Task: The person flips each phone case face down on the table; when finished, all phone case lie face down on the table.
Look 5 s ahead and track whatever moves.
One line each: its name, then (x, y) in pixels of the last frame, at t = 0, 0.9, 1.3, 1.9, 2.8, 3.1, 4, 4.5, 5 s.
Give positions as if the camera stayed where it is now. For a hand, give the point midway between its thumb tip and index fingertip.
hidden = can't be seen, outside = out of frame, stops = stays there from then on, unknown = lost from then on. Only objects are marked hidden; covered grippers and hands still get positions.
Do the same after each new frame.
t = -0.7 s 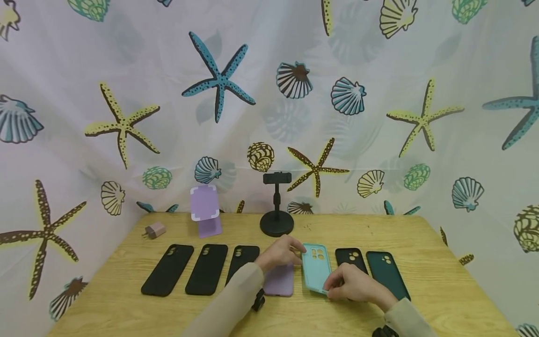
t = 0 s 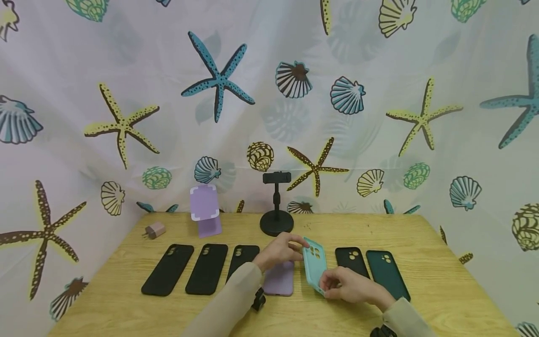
right hand: (303, 280) (302, 271) (302, 262) (309, 257) (310, 272) (309, 273) (307, 276) (309, 274) (318, 266)

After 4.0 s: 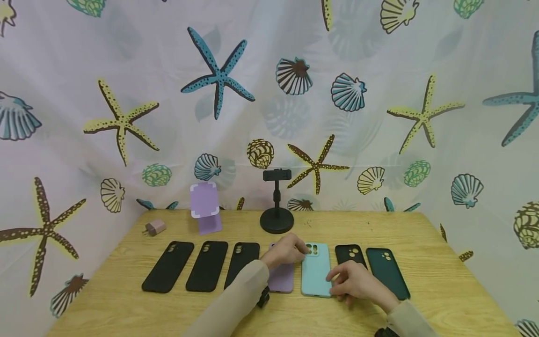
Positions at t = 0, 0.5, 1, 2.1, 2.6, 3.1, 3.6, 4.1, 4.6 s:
left hand: (289, 246) (290, 246) (295, 240) (314, 245) (315, 249) (316, 249) (321, 244) (324, 241) (328, 239)
right hand: (307, 274) (309, 272) (318, 264) (333, 277) (331, 281) (331, 281) (330, 274) (333, 269) (335, 264)

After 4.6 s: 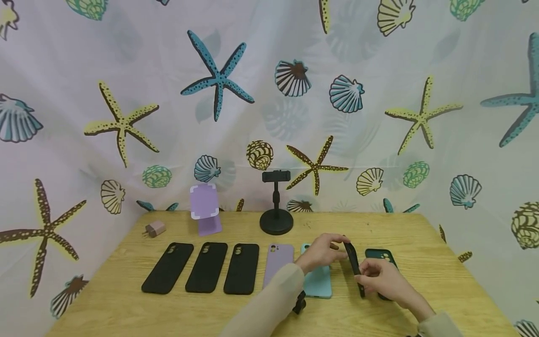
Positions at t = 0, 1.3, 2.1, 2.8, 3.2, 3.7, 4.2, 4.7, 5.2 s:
left hand: (328, 240) (322, 248) (318, 249) (317, 249) (321, 247) (333, 245) (345, 253) (348, 261) (348, 263)
right hand: (334, 265) (343, 261) (341, 270) (340, 270) (347, 265) (365, 276) (374, 281) stops

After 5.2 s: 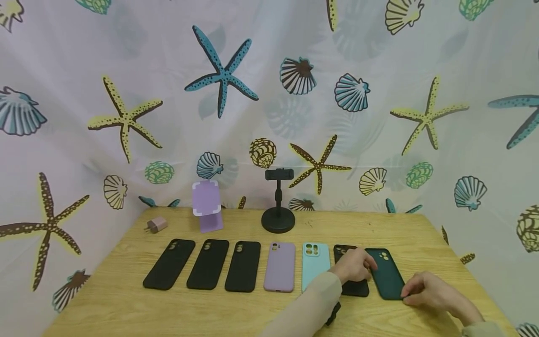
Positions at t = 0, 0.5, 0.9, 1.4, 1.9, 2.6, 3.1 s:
left hand: (349, 262) (353, 258) (355, 255) (356, 254) (359, 246) (358, 256) (352, 257)
right hand: (376, 285) (373, 283) (366, 278) (362, 272) (367, 268) (377, 263) (380, 267)

